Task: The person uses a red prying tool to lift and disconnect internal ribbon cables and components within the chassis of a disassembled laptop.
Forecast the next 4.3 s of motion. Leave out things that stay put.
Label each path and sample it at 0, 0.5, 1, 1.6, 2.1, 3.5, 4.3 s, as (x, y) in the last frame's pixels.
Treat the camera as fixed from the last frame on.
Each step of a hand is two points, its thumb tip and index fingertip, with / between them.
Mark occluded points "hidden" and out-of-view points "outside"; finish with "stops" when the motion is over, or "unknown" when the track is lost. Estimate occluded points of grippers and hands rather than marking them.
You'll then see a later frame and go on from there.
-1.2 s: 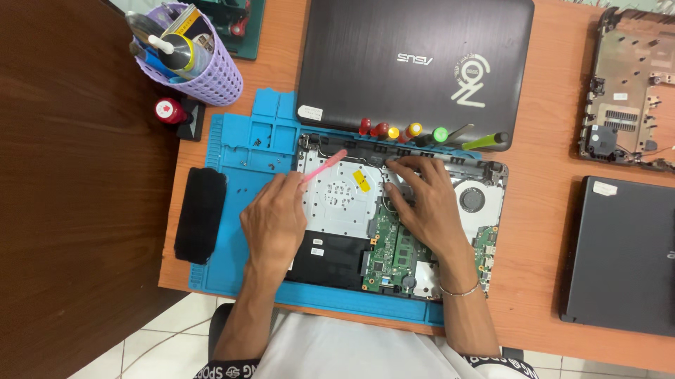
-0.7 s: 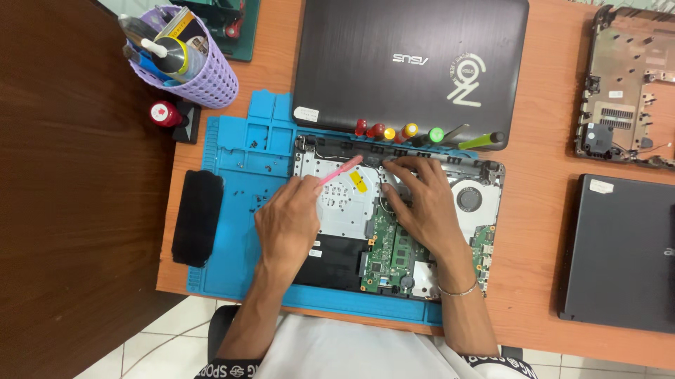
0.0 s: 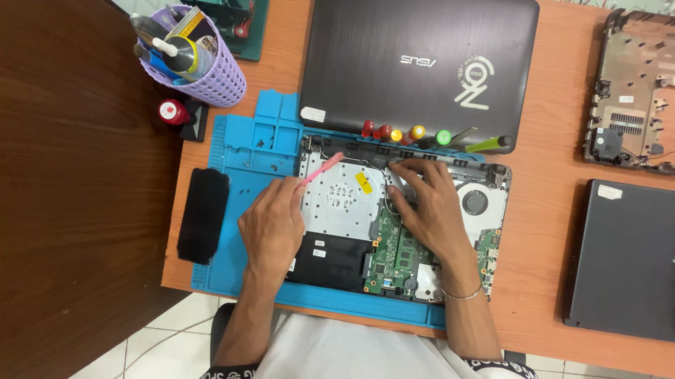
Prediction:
pink toothbrush-like tool: (316, 173) (308, 166) (304, 153) (297, 147) (307, 158) (308, 141) (311, 142)
left hand: (300, 189)/(297, 185) (293, 182)/(288, 181) (286, 177)/(284, 164) (283, 166)/(279, 164) (285, 187)/(290, 161) (283, 142)/(293, 132) (282, 148)/(291, 139)

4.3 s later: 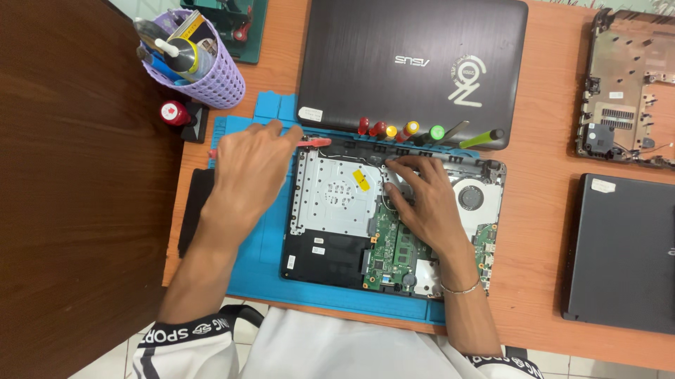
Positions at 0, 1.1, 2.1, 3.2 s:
pink toothbrush-like tool: (305, 143) (310, 146) (300, 162) (277, 167)
left hand: (277, 149)/(285, 141) (283, 155)/(286, 149) (281, 175)/(274, 178) (262, 182)/(260, 185)

